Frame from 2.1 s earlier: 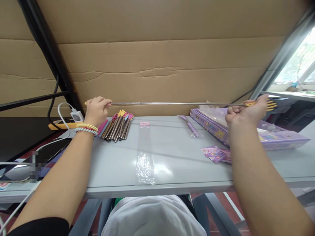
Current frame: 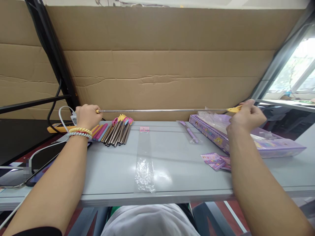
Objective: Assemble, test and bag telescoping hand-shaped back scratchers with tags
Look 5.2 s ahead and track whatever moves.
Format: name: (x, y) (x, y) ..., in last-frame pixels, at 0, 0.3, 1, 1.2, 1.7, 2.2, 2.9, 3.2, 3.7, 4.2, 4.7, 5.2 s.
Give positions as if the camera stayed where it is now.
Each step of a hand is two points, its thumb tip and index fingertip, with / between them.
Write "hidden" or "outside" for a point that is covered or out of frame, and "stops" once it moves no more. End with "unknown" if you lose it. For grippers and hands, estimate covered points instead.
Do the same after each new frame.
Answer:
telescoping back scratcher with yellow hand: (167, 110) (164, 112) (155, 122) (156, 125) (165, 123) (181, 117) (208, 112) (213, 112) (213, 110) (218, 112) (184, 101) (191, 106)
yellow handle grip: (96, 111) (94, 113) hidden hidden hidden hidden (165, 133) (166, 133) (168, 136) (170, 135) (156, 124) (164, 126)
left hand: (102, 112)/(100, 115) (98, 115)/(96, 118) (139, 126)/(139, 127) (145, 128)/(145, 129) (162, 129)/(162, 127) (162, 129)/(159, 133) (174, 136)/(173, 129) (179, 143)/(174, 131) (179, 141)/(171, 136) (181, 138)/(170, 132) (166, 131)/(158, 128) (170, 129)/(163, 128)
right hand: (251, 101)/(238, 105) (234, 105)/(234, 106) (170, 120)/(173, 116) (164, 123)/(168, 116) (165, 119)/(164, 126) (198, 99)/(195, 109) (176, 115)/(176, 129) (175, 120)/(184, 131) (172, 126)/(189, 132) (177, 124)/(193, 129) (158, 110)/(170, 114) (167, 113)/(177, 116)

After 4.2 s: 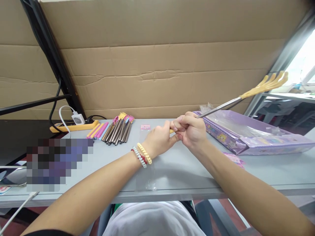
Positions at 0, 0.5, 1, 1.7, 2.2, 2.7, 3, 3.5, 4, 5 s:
telescoping back scratcher with yellow hand: (221, 107) (185, 97) (193, 101) (201, 101) (201, 101) (198, 104) (199, 103) (203, 102) (211, 100) (198, 106)
yellow handle grip: (171, 132) (157, 121) (165, 123) (172, 120) (170, 123) (170, 125) hidden hidden hidden hidden
left hand: (182, 136)/(171, 129) (166, 128)/(159, 126) (171, 126)/(164, 125) (179, 121)/(167, 125) (176, 126)/(167, 128) (175, 132)/(171, 130) (173, 130)/(167, 128) (180, 129)/(164, 132) (171, 119)/(155, 134) (164, 123)/(157, 131)
right hand: (178, 121)/(195, 126) (158, 106)/(171, 111) (168, 109)/(178, 113) (176, 106)/(187, 109) (176, 108)/(187, 113) (176, 108)/(185, 114) (175, 108)/(185, 114) (183, 103)/(191, 112) (194, 97)/(197, 111) (201, 93)/(193, 110)

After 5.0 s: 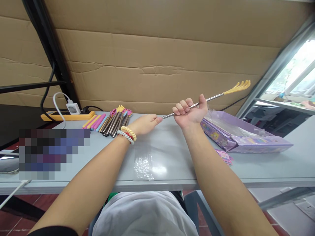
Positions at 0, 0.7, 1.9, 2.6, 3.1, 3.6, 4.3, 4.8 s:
telescoping back scratcher with yellow hand: (198, 104) (195, 105) (170, 108) (158, 113) (155, 120) (154, 123) (159, 124) (158, 125)
left hand: (163, 118)/(156, 126) (164, 119)/(162, 124) (145, 109)/(130, 116) (154, 115)/(142, 124) (151, 122)/(145, 127) (149, 125)/(149, 125) (153, 127)/(157, 124) (157, 128)/(151, 130)
right hand: (202, 91)/(192, 108) (197, 93)/(189, 110) (208, 95)/(201, 105) unknown

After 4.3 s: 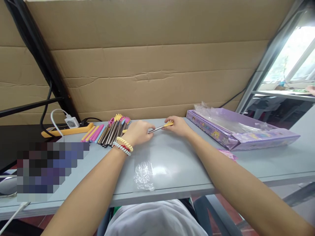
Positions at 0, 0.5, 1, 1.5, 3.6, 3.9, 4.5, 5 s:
telescoping back scratcher with yellow hand: (157, 128) (156, 130) (123, 115) (109, 114) (109, 129) (109, 129) (109, 129) hidden
yellow handle grip: hidden (127, 130) (88, 135) hidden (91, 117) (92, 121) (93, 127) (94, 132)
left hand: (152, 133)/(155, 129) (155, 133)/(150, 135) (123, 118)/(119, 119) (113, 119)/(107, 119) (94, 118)/(92, 121) unknown
right hand: (163, 128)/(165, 125) (160, 128)/(159, 119) (159, 127)/(161, 114) (157, 133)/(159, 122) (157, 136)/(157, 126) (157, 137)/(157, 126) (158, 138)/(157, 128) (161, 131)/(163, 129)

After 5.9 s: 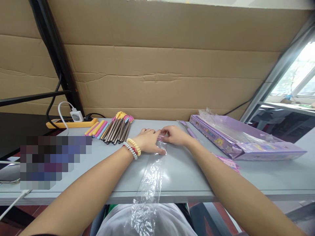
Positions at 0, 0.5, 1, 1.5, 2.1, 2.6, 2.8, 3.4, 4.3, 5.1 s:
long clear plastic bag: (152, 180) (153, 172) (185, 176) (185, 178) (185, 177) (184, 179) (184, 179) (159, 177) (154, 174) (145, 169)
small pink tag: (160, 135) (161, 134) (161, 136) (161, 136) (160, 132) (161, 132) (161, 132) (159, 134) (159, 131) (159, 129)
left hand: (167, 154)/(161, 136) (163, 136)/(161, 120) (157, 134)/(160, 123) (157, 134)/(160, 127) (157, 131)/(160, 125) (159, 132)/(161, 127) (160, 132)/(161, 126) (156, 137)/(152, 140) (152, 132)/(152, 135) (149, 129)/(149, 131)
right hand: (161, 139)/(161, 136) (166, 130)/(161, 128) (168, 129)/(163, 132) (164, 132)/(163, 133) (163, 133)/(162, 134) (162, 133)/(162, 134) (162, 133)/(162, 134) (161, 133)/(162, 135) (162, 131)/(161, 135) (162, 129)/(164, 131)

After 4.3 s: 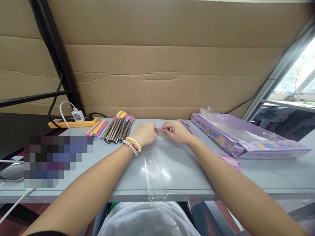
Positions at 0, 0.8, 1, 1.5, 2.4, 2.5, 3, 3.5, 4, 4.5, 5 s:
long clear plastic bag: (155, 173) (146, 168) (151, 167) (158, 167) (160, 169) (160, 169) (160, 170) (161, 170) (161, 174) stops
small pink tag: (160, 130) (160, 127) (162, 128) (164, 132) (177, 114) (178, 115) (178, 145) (180, 153) (185, 152) (208, 151) hidden
left hand: (153, 131)/(153, 133) (150, 128)/(150, 130) (149, 128)/(150, 126) (152, 127)/(159, 126) (153, 129)/(157, 127) (153, 129)/(157, 127) (153, 129)/(158, 127) (154, 130)/(159, 128) (155, 132)/(160, 131) stops
right hand: (163, 130)/(162, 134) (163, 128)/(165, 130) (165, 129)/(167, 131) (165, 132)/(172, 133) (177, 116)/(180, 111) (179, 115)/(180, 111) (176, 143)/(171, 142) (179, 149)/(172, 153) (179, 147)/(180, 148) (205, 143)/(202, 145) (212, 149)/(212, 151)

